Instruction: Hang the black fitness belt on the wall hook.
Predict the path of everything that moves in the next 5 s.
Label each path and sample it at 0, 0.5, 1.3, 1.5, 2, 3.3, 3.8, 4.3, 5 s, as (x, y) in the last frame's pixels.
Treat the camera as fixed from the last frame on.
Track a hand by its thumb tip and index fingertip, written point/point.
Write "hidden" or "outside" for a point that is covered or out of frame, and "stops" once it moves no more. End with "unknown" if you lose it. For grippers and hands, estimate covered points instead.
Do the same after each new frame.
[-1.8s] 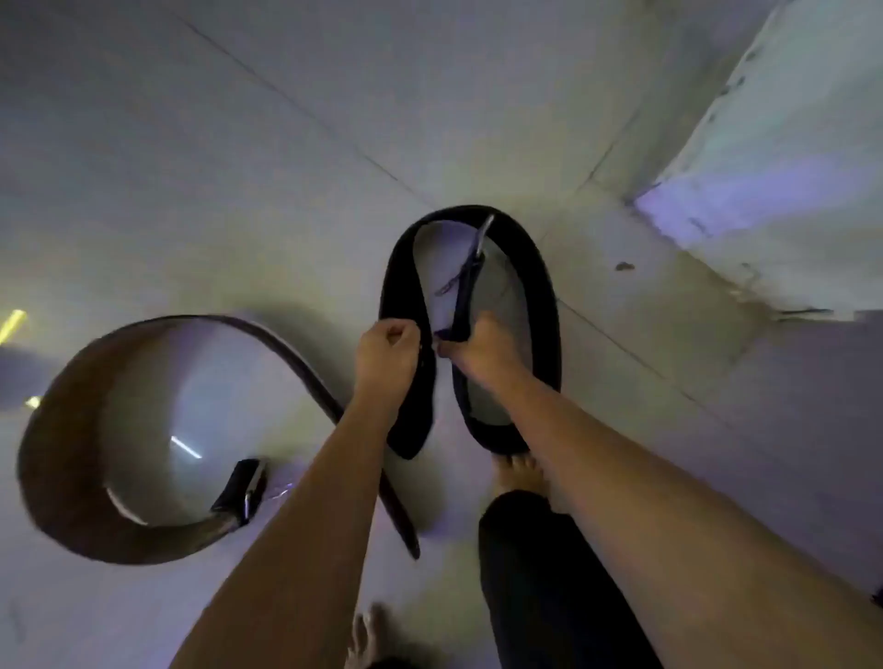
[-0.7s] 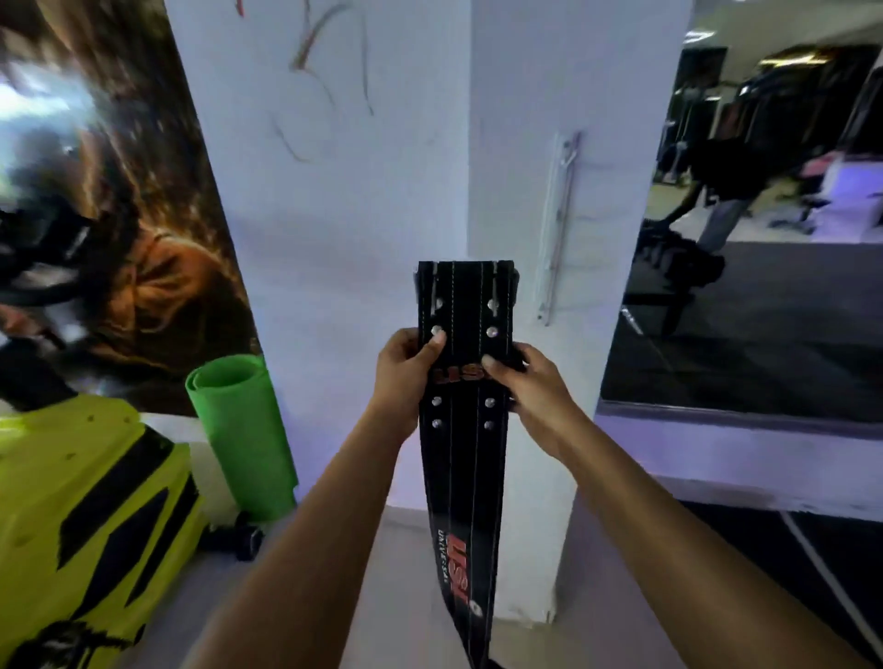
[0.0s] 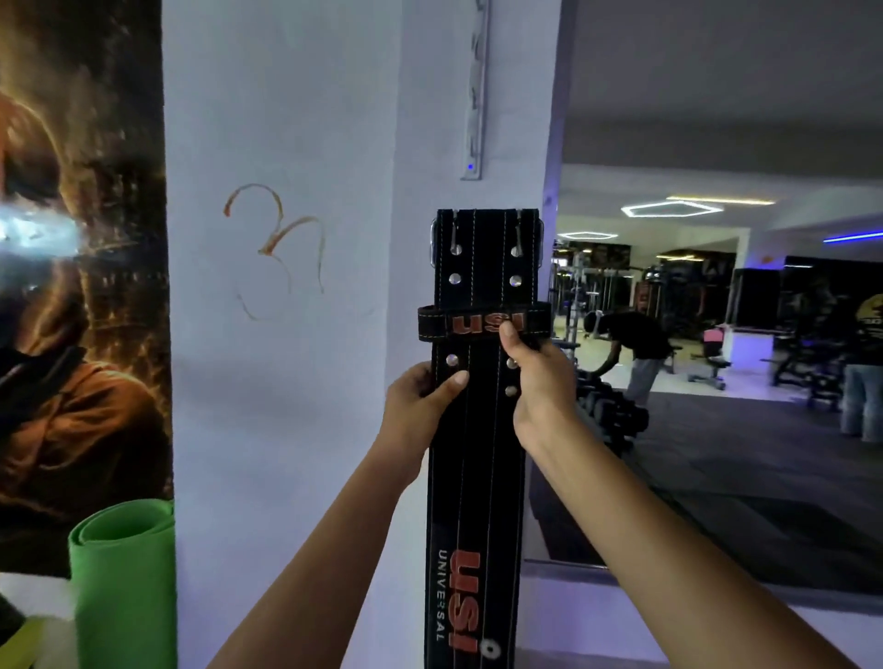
black USI fitness belt: (476, 497) (467, 477) (464, 494) (470, 493) (489, 510) (469, 497) (464, 504) (454, 542) (443, 561)
left hand: (464, 375)/(465, 369) (469, 377)/(468, 361) (470, 536)/(474, 519) (478, 534)/(481, 517) (489, 615)/(493, 593) (456, 284)/(459, 293) (451, 291)/(458, 302) (457, 337)/(460, 339) (419, 290)/(435, 289)
right hand: (498, 322)/(505, 330) (501, 289)/(507, 300) (501, 296)/(507, 308) (504, 296)/(509, 308) (520, 307)/(528, 322) (475, 578)/(480, 560) (486, 492)/(489, 490) (506, 280)/(507, 297) (481, 344)/(492, 317)

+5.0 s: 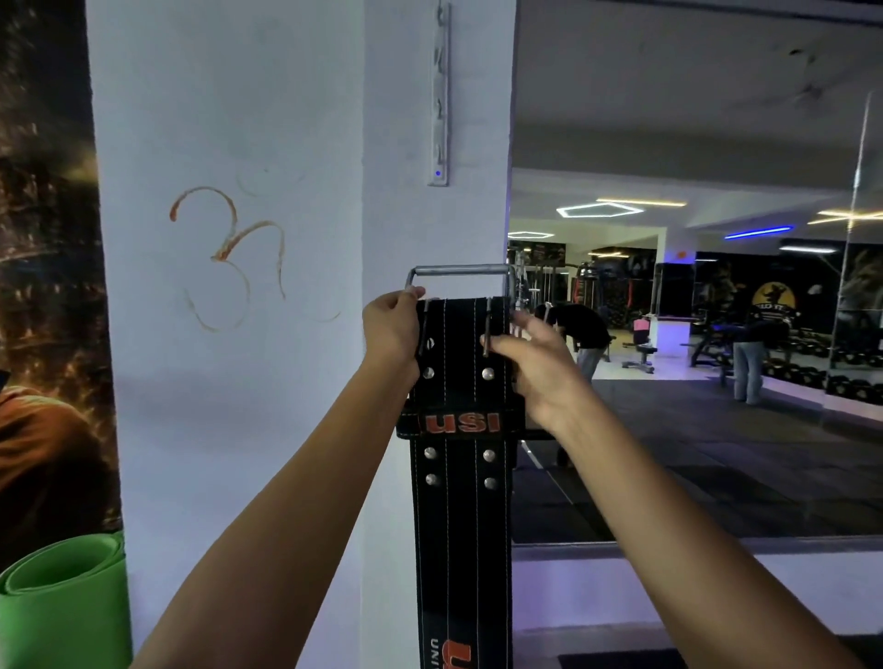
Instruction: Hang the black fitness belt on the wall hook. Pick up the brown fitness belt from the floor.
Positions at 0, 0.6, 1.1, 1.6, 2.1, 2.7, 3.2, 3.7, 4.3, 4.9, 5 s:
black USI fitness belt: (464, 538) (429, 419) (440, 313) (441, 301) (435, 327) (432, 367) stops
left hand: (414, 293)/(430, 291) (386, 220)/(404, 228) (403, 157)/(413, 162) (407, 168)/(416, 176) (425, 223)/(414, 219) (341, 469)/(337, 452) outside outside outside outside outside
right hand: (479, 340)/(490, 315) (482, 219)/(462, 230) (477, 154)/(465, 167) (471, 168)/(465, 164) (461, 217)/(469, 213) (372, 466)/(382, 443) outside outside outside outside outside

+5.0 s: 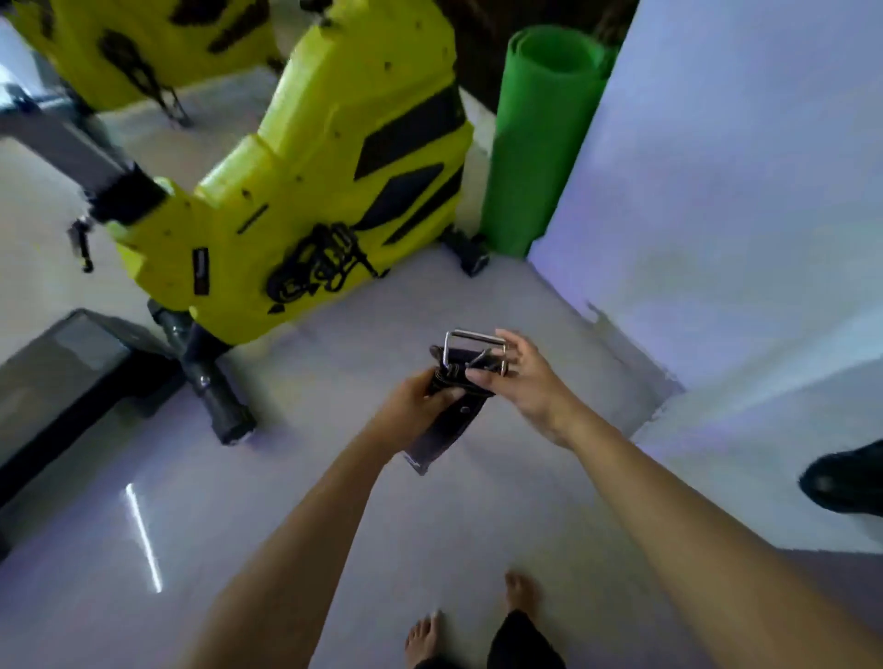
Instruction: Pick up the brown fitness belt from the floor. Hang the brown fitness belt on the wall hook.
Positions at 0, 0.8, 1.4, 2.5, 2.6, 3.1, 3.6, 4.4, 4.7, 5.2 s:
brown and black Rishi Fitness belt: (444, 421) outside hidden hidden hidden hidden hidden hidden hidden hidden

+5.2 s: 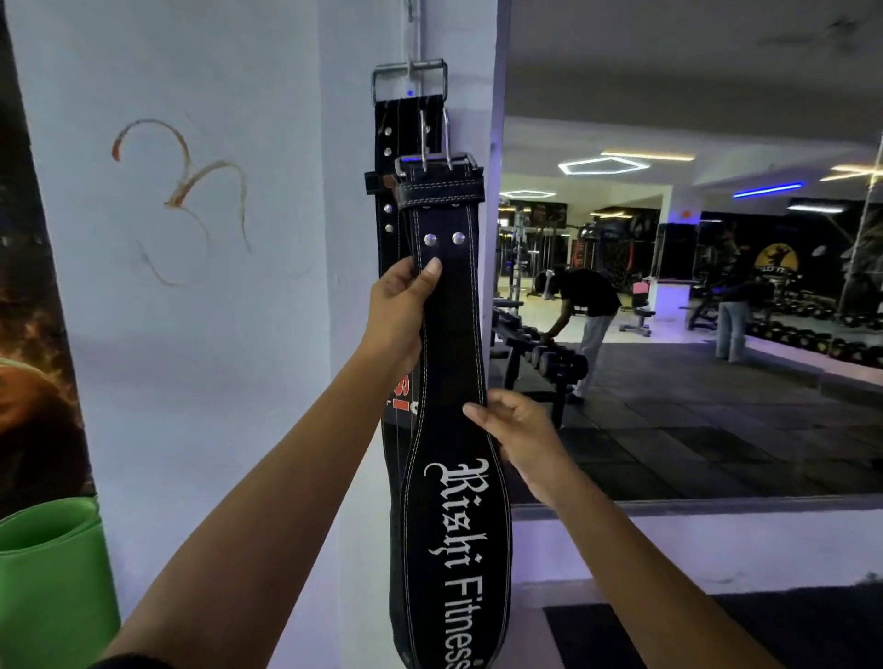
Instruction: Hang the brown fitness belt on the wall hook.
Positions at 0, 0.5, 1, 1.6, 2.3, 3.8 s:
brown and black Rishi Fitness belt: (454, 476) (439, 475) (424, 464) (433, 429) (405, 271) (418, 195)
left hand: (441, 265)/(451, 265) (447, 281)/(458, 283) (440, 283)/(446, 278) (410, 171)/(420, 180) (379, 64)/(395, 77) (382, 14)/(374, 41)
right hand: (461, 414)/(459, 407) (455, 200)/(497, 199) (463, 182)/(473, 187) (462, 170)/(461, 172) (438, 64)/(430, 78) (429, 18)/(430, 39)

